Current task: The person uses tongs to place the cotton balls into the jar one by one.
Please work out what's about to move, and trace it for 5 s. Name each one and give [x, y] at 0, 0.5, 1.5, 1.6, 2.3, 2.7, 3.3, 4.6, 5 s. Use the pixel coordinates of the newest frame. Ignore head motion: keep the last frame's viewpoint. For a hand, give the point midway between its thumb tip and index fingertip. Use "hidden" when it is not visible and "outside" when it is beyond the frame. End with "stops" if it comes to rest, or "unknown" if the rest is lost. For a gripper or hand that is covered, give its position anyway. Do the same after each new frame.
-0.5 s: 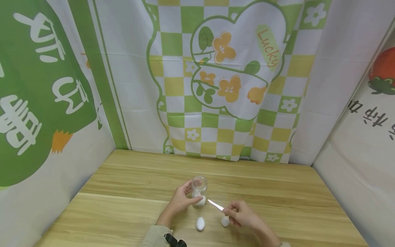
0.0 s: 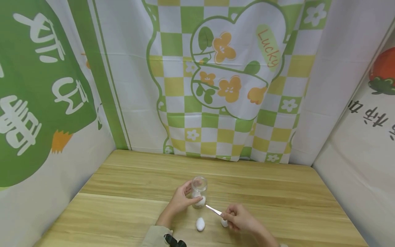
metal tweezers: [220, 213] [219, 218] [218, 226] [218, 226] [214, 229] [214, 229] [216, 227] [222, 216] [223, 212]
oval white cotton ball: [200, 224] [200, 224] [200, 224] [200, 224] [199, 225] [199, 224] [201, 221] [207, 208] [209, 205]
right hand: [217, 215] [216, 219] [216, 227] [216, 227] [212, 230] [211, 229] [213, 227] [219, 217] [221, 214]

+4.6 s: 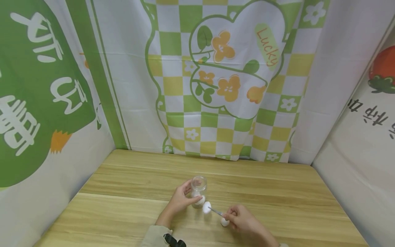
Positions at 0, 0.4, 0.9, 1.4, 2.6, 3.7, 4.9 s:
metal tweezers: [222, 215] [223, 212] [224, 208] [225, 204] [225, 195] [222, 189] [216, 187]
oval white cotton ball: [207, 207] [208, 204] [209, 202] [210, 197] [210, 186] [207, 181] [201, 179]
right hand: [219, 216] [220, 213] [221, 211] [223, 208] [222, 199] [219, 194] [213, 191]

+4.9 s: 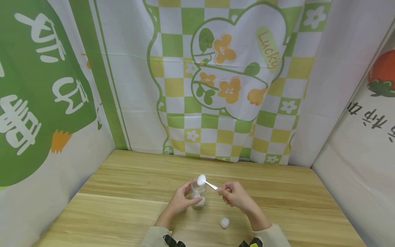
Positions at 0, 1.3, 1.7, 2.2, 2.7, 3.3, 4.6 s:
metal tweezers: [216, 189] [216, 189] [219, 189] [220, 192] [223, 194] [226, 197] [234, 205]
oval white cotton ball: [201, 180] [200, 196] hidden hidden hidden hidden hidden
right hand: [213, 192] [214, 194] [216, 193] [218, 196] [221, 198] [224, 201] [232, 208]

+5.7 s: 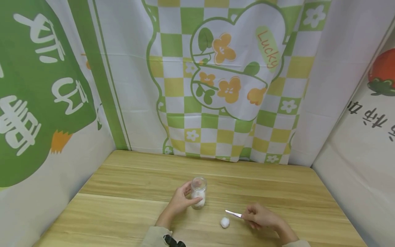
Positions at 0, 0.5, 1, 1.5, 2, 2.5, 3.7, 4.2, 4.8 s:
metal tweezers: [239, 215] [241, 221] [240, 224] [239, 224] [239, 220] [237, 216] [235, 205] [235, 200] [232, 194]
round white cotton ball: [225, 222] [225, 222] [224, 225] [223, 225] [222, 219] [220, 213] [219, 198] [219, 192] [216, 186]
right hand: [238, 217] [239, 221] [238, 224] [238, 224] [237, 221] [235, 217] [234, 208] [233, 202] [230, 197]

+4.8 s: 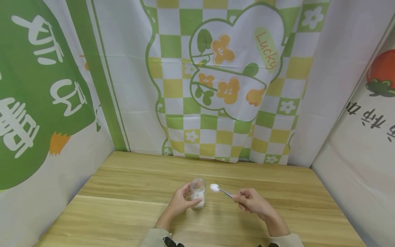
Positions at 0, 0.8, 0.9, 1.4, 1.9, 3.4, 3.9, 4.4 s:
metal tweezers: [231, 196] [228, 190] [226, 190] [221, 188] [218, 189] [220, 189] [223, 191] [230, 196]
round white cotton ball: [215, 187] [211, 181] [210, 180] [204, 179] [202, 181] hidden hidden hidden
right hand: [229, 198] [225, 193] [224, 192] [219, 191] [215, 193] [215, 192] [217, 193] [220, 193]

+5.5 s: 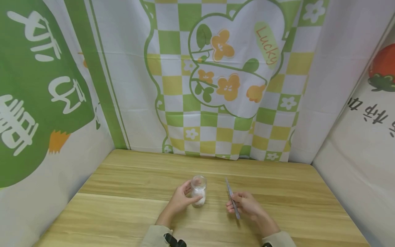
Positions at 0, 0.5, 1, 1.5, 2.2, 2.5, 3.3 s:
metal tweezers: [233, 200] [232, 202] [232, 205] [231, 207] [228, 208] stops
right hand: [223, 195] [223, 197] [223, 202] [222, 202] [220, 204] [219, 206] [220, 209]

